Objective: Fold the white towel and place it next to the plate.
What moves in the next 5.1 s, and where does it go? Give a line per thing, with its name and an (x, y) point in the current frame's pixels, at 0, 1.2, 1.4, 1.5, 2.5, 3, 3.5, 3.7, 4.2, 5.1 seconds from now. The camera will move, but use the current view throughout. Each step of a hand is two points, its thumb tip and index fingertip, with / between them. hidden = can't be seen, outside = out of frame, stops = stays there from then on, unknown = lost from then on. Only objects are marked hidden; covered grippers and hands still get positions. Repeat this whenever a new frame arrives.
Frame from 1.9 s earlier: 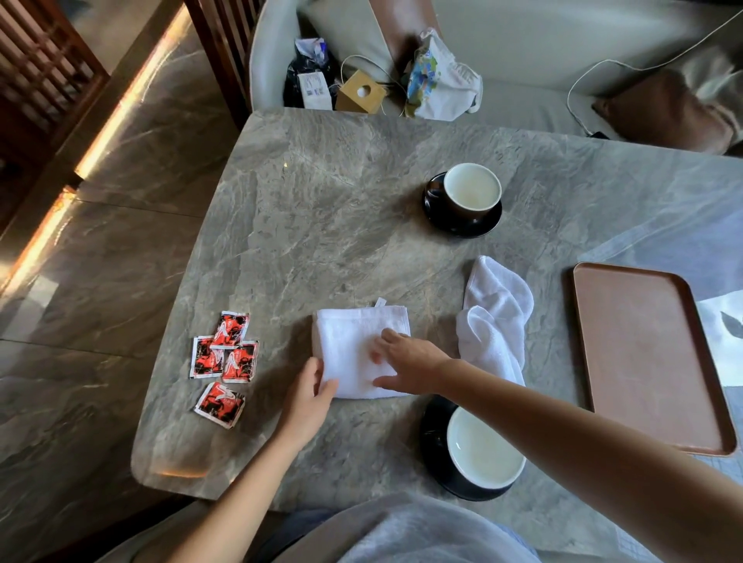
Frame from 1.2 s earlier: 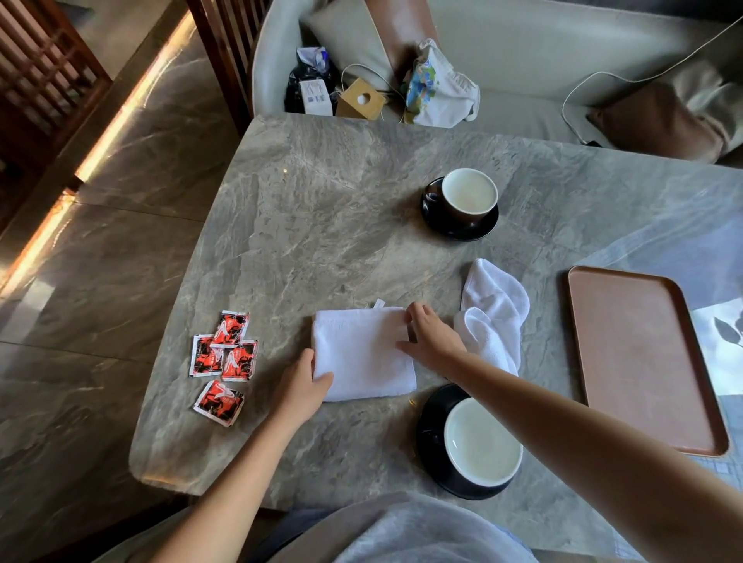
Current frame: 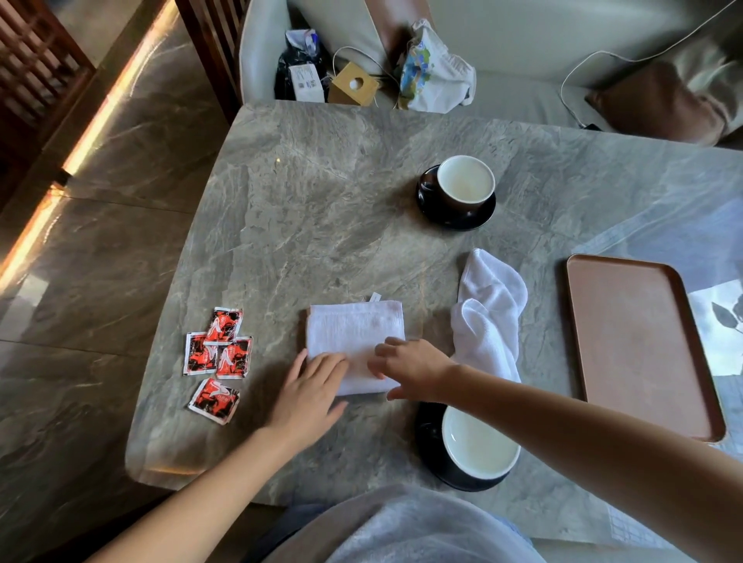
white towel: (355, 347) (363, 355) (362, 354) (360, 353) (359, 349) (357, 350) (357, 350) (357, 350) (355, 351) (438, 278)
left hand: (345, 408)/(345, 368) (325, 365)/(317, 367) (322, 352)/(308, 363) (321, 348)/(306, 363) (331, 349)/(330, 324) (352, 359)/(348, 322) (352, 362)/(347, 322) (350, 357)/(344, 318) (319, 363)/(309, 357) (431, 234)/(430, 237)
right hand: (387, 394)/(377, 368) (405, 343)/(409, 343) (403, 334)/(401, 328) (402, 328)/(400, 324) (389, 325)/(373, 309) (362, 350)/(364, 309) (361, 348)/(362, 309) (362, 347)/(362, 304) (375, 361)/(352, 338) (445, 301)/(434, 289)

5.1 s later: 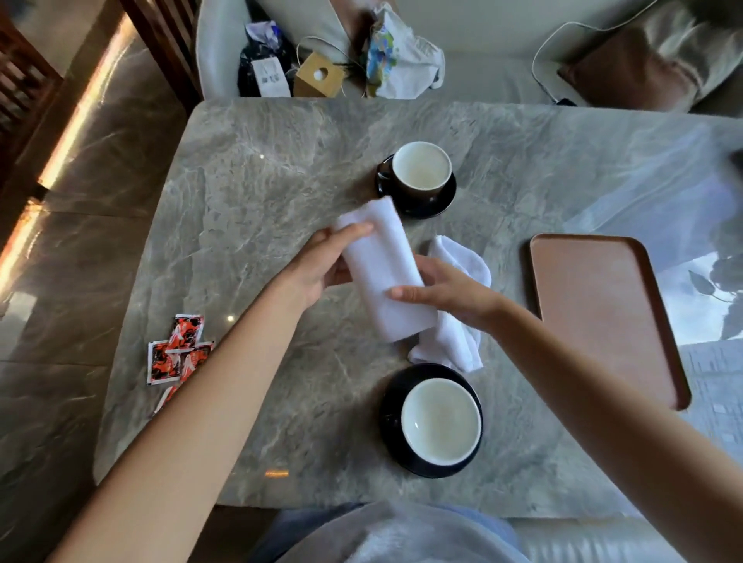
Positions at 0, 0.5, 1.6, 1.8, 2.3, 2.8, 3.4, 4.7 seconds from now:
white towel: (384, 269) (469, 225) (481, 188) (475, 184) (474, 191) stops
white towel: (455, 311) (455, 311) (455, 311) (455, 311) (455, 311) (455, 309) (393, 311) (286, 192)
left hand: (373, 225)/(375, 228) (468, 214)/(452, 210) (478, 240)/(480, 210) (483, 250)/(482, 216) (471, 256)/(462, 223) (417, 314)/(423, 312) (349, 313)/(342, 320) (119, 164)/(136, 160)
right hand: (388, 292)/(382, 280) (477, 244)/(467, 252) (482, 191)/(483, 186) (476, 185)/(476, 186) (488, 193)/(485, 181) (438, 306)/(419, 296) (392, 264)/(397, 274) (437, 119)/(428, 141)

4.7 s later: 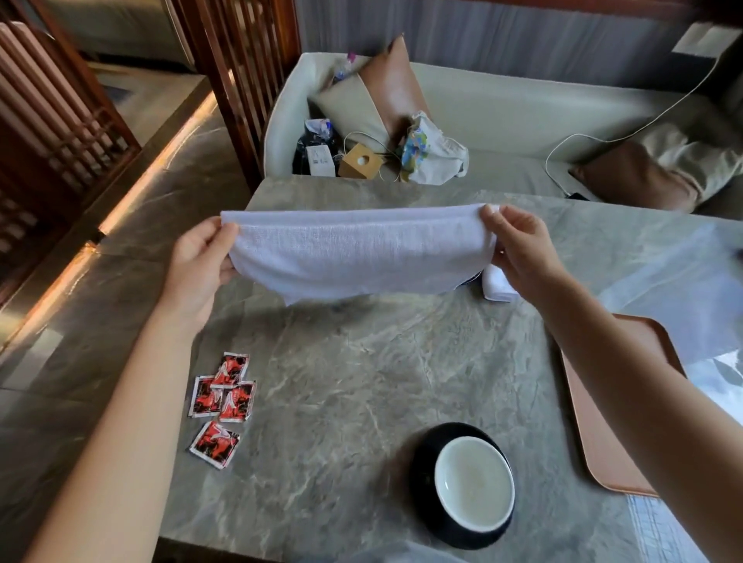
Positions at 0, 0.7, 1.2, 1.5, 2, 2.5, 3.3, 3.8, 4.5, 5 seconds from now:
white towel: (360, 252) (368, 376) (368, 367) (369, 370) (368, 368) (368, 368) (357, 358) (350, 364) stops
left hand: (235, 221)/(250, 219) (274, 367)/(281, 369) (279, 343)/(280, 352) (284, 347)/(277, 359) (335, 361)/(330, 326) (326, 383)/(296, 345) (342, 393)/(338, 365) (333, 374)/(322, 352) (344, 461)/(346, 444) (320, 468)/(336, 451)
right hand: (482, 206)/(476, 221) (455, 344)/(450, 351) (438, 316)/(433, 322) (438, 320)/(434, 325) (382, 350)/(381, 317) (418, 377)/(419, 333) (379, 363)/(371, 328) (362, 393)/(374, 347) (401, 434)/(389, 425) (397, 422)/(383, 417)

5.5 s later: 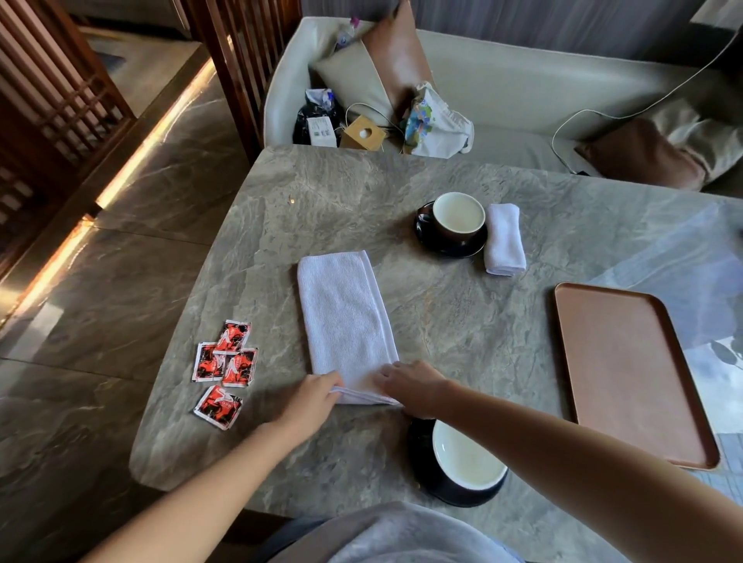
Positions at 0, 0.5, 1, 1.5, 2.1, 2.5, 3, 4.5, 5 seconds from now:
white towel: (347, 327) (345, 317) (343, 333) (343, 331) (342, 336) (352, 388) stops
left hand: (337, 389)/(337, 390) (317, 362)/(324, 358) (312, 362)/(317, 368) (309, 358)/(311, 366) (306, 355)/(313, 368) (323, 375)/(336, 375) (307, 360)/(310, 361) (338, 402)/(314, 369) (336, 471)/(334, 423)
right hand: (403, 388)/(381, 378) (393, 362)/(383, 350) (393, 382)/(383, 364) (387, 367)/(393, 350) (384, 356)/(385, 348) (386, 359)/(387, 370) (381, 338)/(380, 345) (359, 411)/(356, 341) (385, 429)/(373, 406)

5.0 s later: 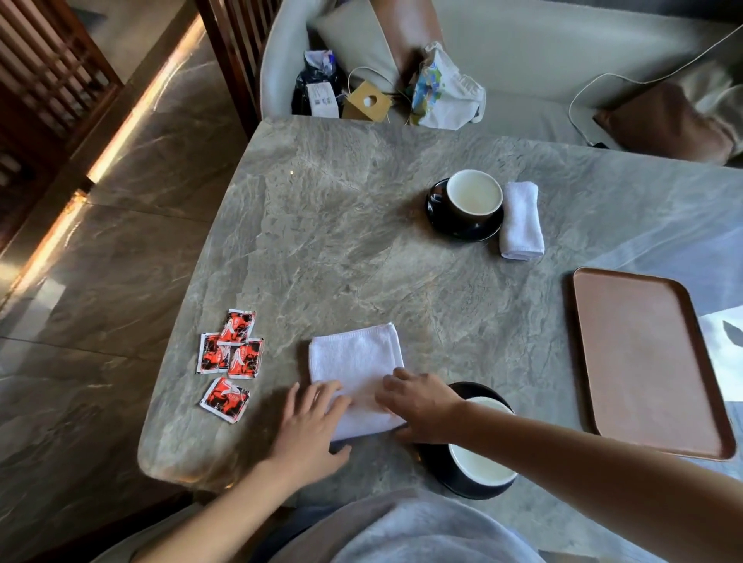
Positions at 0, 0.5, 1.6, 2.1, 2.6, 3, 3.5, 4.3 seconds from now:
white towel: (359, 380) (356, 374) (356, 367) (358, 366) (357, 367) (353, 364) (353, 364) (363, 364)
left hand: (348, 464)/(345, 415) (343, 441)/(343, 406) (315, 369)/(316, 384) (316, 366)/(308, 363) (314, 366)/(309, 365) (342, 385)/(331, 345) (347, 388)/(332, 349) (352, 358)/(337, 326)
right hand: (397, 422)/(385, 398) (391, 395)/(382, 384) (388, 327)/(380, 326) (388, 331)/(375, 326) (390, 334)/(382, 325) (360, 372)/(354, 336) (358, 391)/(364, 338) (380, 386)/(369, 398)

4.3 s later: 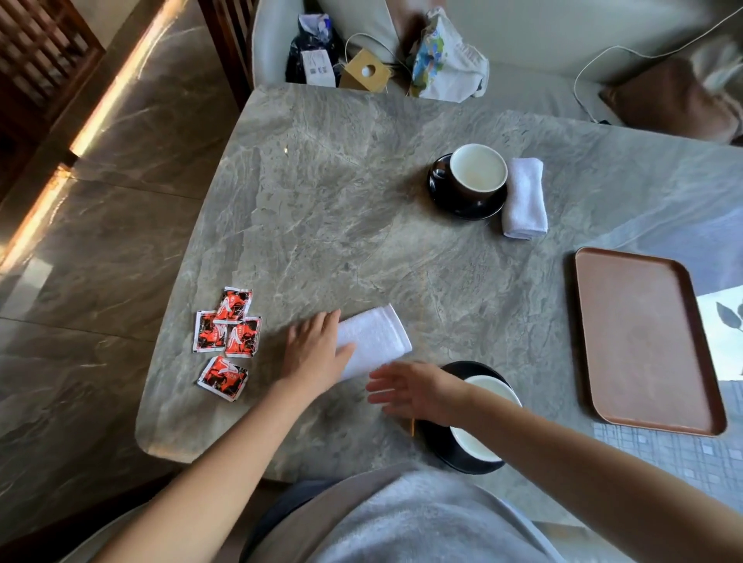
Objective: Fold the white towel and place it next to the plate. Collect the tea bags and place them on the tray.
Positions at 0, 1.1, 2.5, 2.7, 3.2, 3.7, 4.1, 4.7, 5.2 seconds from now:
white towel: (363, 344) (427, 350) (553, 430) (555, 431) (551, 435) (551, 445) (551, 445) (551, 445) hidden
left hand: (351, 338)/(336, 305) (417, 312)/(423, 315) (548, 387)/(544, 371) (550, 388)/(556, 357) (540, 422)/(578, 390) (562, 396)/(569, 334) (447, 347)/(438, 285) (266, 359)/(225, 316) (233, 370)/(213, 367)
right hand: (381, 365)/(369, 377) (436, 359)/(415, 346) (550, 448)/(575, 432) (546, 450)/(576, 422) (535, 469)/(565, 401) (564, 407)/(586, 364) (464, 345)/(485, 294) (293, 348)/(291, 293) (240, 339)/(258, 304)

